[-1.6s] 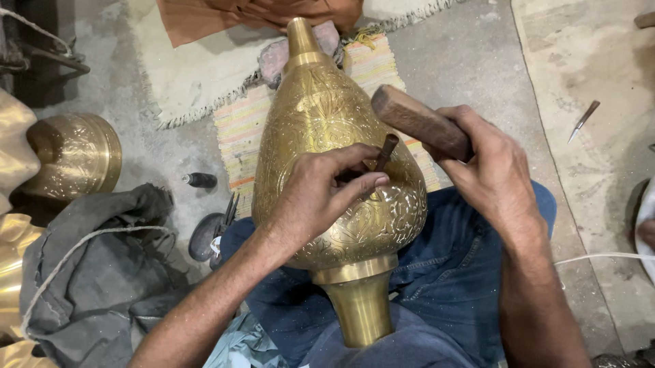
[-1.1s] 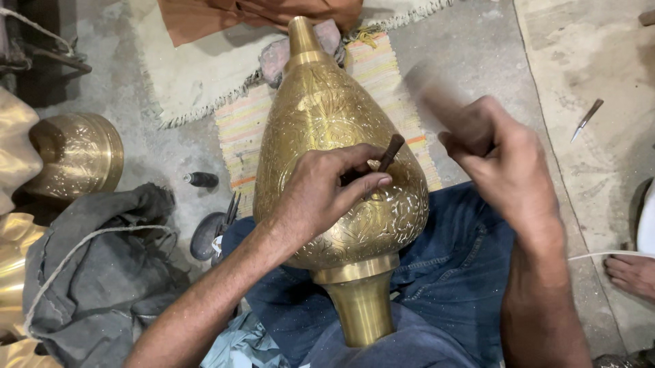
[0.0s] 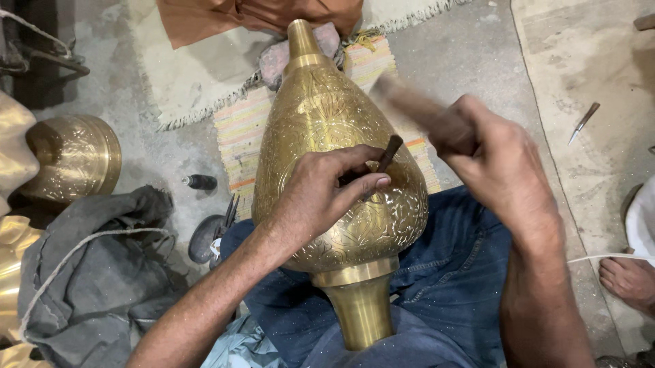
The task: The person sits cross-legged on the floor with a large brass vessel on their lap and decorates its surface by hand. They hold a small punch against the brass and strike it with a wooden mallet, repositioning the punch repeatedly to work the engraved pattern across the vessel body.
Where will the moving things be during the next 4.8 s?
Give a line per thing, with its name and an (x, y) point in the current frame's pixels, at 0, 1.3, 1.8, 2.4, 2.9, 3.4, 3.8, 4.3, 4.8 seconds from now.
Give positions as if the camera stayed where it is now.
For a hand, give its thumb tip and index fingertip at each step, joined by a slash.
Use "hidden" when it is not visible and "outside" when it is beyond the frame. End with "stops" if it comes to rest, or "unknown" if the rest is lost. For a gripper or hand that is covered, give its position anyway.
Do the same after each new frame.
wooden mallet: (428, 114) (406, 119) (417, 119) (465, 79) (472, 81) (434, 107) (421, 113) (426, 121) (479, 81)
small metal punch: (388, 156) (385, 152) (384, 150) (384, 151) (388, 149) (348, 130) (384, 148) stops
left hand: (384, 185)/(383, 160) (379, 179)/(378, 156) (384, 177)/(380, 153) (381, 180)/(379, 152) (383, 180)/(382, 154) (359, 160)/(356, 136) (381, 179)/(378, 156) (380, 184)/(377, 160) (380, 180)/(378, 153)
right hand: (439, 147)/(455, 132) (431, 140)/(437, 128) (432, 140)/(446, 131) (434, 138)/(445, 131) (440, 142)/(444, 129) (423, 149)/(442, 132) (423, 148)/(432, 115) (437, 136)/(448, 131) (444, 126)/(461, 119)

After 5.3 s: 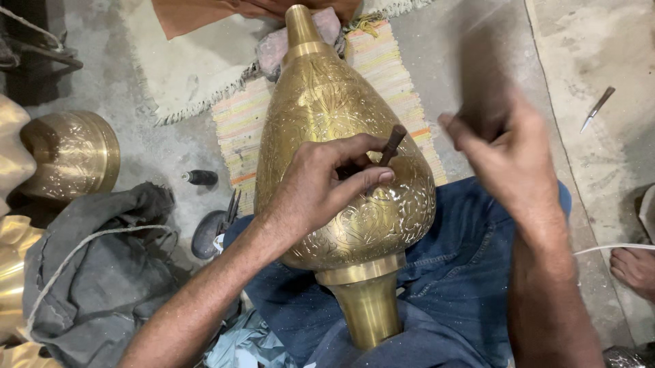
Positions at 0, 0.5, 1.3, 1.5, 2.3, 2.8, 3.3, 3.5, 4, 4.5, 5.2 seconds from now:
wooden mallet: (485, 82) (524, 82) (509, 89) (510, 99) (516, 96) (498, 110) (500, 121) (545, 106) (526, 114) (511, 137) (554, 130)
small metal punch: (391, 148) (391, 149) (393, 152) (394, 152) (397, 152) (400, 153) (403, 156) (403, 157) (406, 159) (409, 162) (414, 164)
left hand: (383, 182)/(383, 157) (384, 181)/(384, 152) (385, 184)/(385, 152) (384, 184)/(385, 153) (385, 184)/(389, 154) (384, 188)/(389, 156) (384, 190)/(389, 162) (387, 187)/(393, 156) (388, 190)/(398, 160) (390, 192)/(399, 164) (396, 193)/(407, 164)
right hand: (457, 127)/(466, 120) (452, 124)/(463, 126) (445, 144)/(457, 139) (453, 135)/(462, 132) (449, 146)/(461, 141) (456, 161)/(463, 144) (457, 168)/(468, 148) (463, 151)/(472, 153) (456, 167)/(472, 163) (461, 181)/(475, 165) (472, 162)/(484, 162)

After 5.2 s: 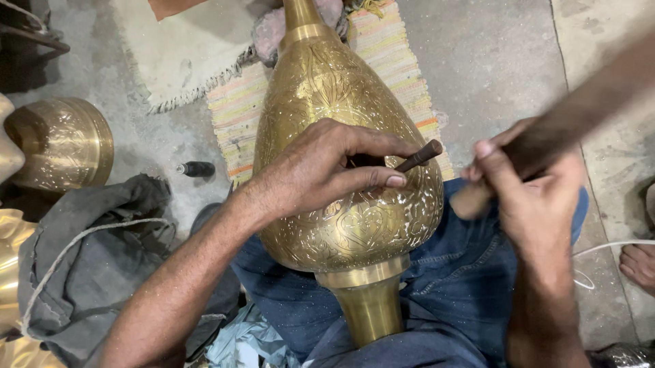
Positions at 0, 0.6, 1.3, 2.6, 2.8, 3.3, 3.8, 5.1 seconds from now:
wooden mallet: (565, 123) (471, 138) (463, 115) (517, 112) (556, 93) (547, 101) (516, 118) (558, 116)
small metal punch: (418, 158) (420, 159) (403, 144) (403, 143) (403, 144) (404, 147) (407, 148) (419, 154)
left hand: (398, 188)/(410, 157) (394, 182)/(410, 155) (385, 173)/(393, 145) (385, 179)/(395, 146) (386, 178)/(392, 144) (388, 179)/(398, 147) (391, 180)/(405, 149) (398, 181)/(416, 150)
right hand: (478, 154)/(490, 154) (479, 160)/(498, 147) (463, 166)/(488, 110) (470, 155)/(481, 148) (475, 148)/(486, 147) (474, 154)/(487, 147) (473, 155)/(479, 151) (479, 146)/(491, 149)

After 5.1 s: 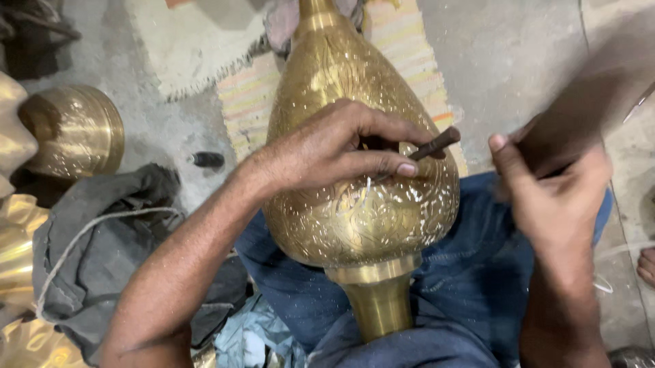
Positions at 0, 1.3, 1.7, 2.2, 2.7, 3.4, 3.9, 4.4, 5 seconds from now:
wooden mallet: (578, 110) (438, 154) (449, 153) (423, 95) (648, 353) (432, 62) (438, 28) (441, 38) (409, 90)
small metal punch: (430, 147) (286, 157) (294, 200) (360, 153) (369, 140) (370, 136) (372, 139) stops
left hand: (408, 175)/(427, 143) (317, 156)/(307, 122) (320, 196)/(307, 166) (366, 180)/(353, 144) (375, 173)/(363, 138) (375, 172)/(365, 139) (378, 174)/(365, 140) (374, 177)/(363, 144) (373, 178)/(363, 144)
right hand: (492, 141)/(505, 144) (474, 182)/(491, 155) (480, 191)/(498, 172) (470, 130)/(472, 98) (511, 328)/(522, 285) (455, 102)/(489, 91) (463, 106)/(470, 73) (439, 109)/(450, 74) (455, 103)/(467, 79)

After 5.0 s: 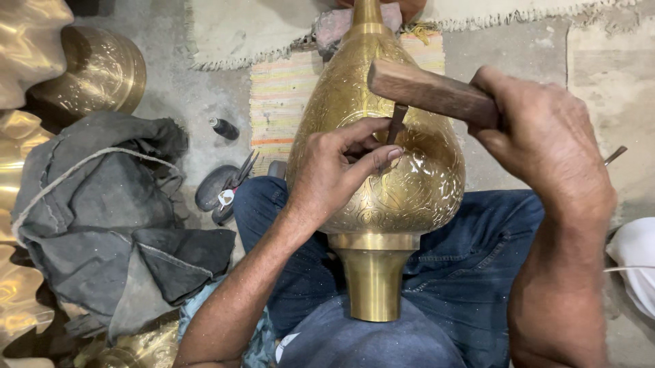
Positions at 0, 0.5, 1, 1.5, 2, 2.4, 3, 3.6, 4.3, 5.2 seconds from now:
wooden mallet: (435, 94) (442, 96) (447, 100) (453, 101) (453, 101) (493, 91) (453, 88) (461, 77) (514, 54) (452, 83)
right hand: (467, 112)/(481, 94) (472, 108)/(484, 92) (477, 123)/(490, 96) (488, 124)/(496, 97) (490, 125)/(499, 99) (484, 129)/(494, 102) (480, 121)/(499, 99) (477, 123)/(493, 95) (469, 103)/(483, 91) (471, 124)/(492, 106)

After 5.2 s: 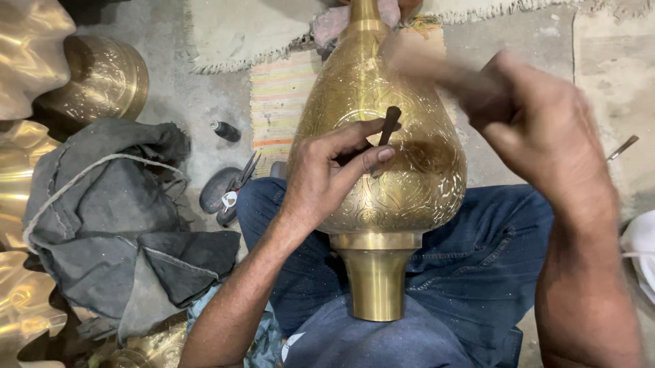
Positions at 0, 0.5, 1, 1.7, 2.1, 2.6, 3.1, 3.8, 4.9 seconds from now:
wooden mallet: (450, 78) (503, 59) (479, 79) (506, 131) (470, 151) (469, 157) (466, 150) (470, 148) (495, 139)
small metal punch: (388, 130) (388, 133) (370, 130) (406, 172) (404, 174) (402, 178) (408, 175) stops
left hand: (386, 156)/(380, 128) (385, 157)/(382, 134) (383, 164)/(376, 136) (400, 195)/(403, 167) (401, 193)/(399, 173) (399, 195)/(403, 174) (404, 196)/(406, 172) stops
right hand: (470, 119)/(491, 100) (471, 118)/(486, 95) (492, 132)/(511, 112) (487, 158)/(503, 135) (499, 160)/(512, 139) (495, 157)/(505, 147) (507, 150)/(517, 136) (510, 148)/(519, 133) (497, 154)/(503, 144)

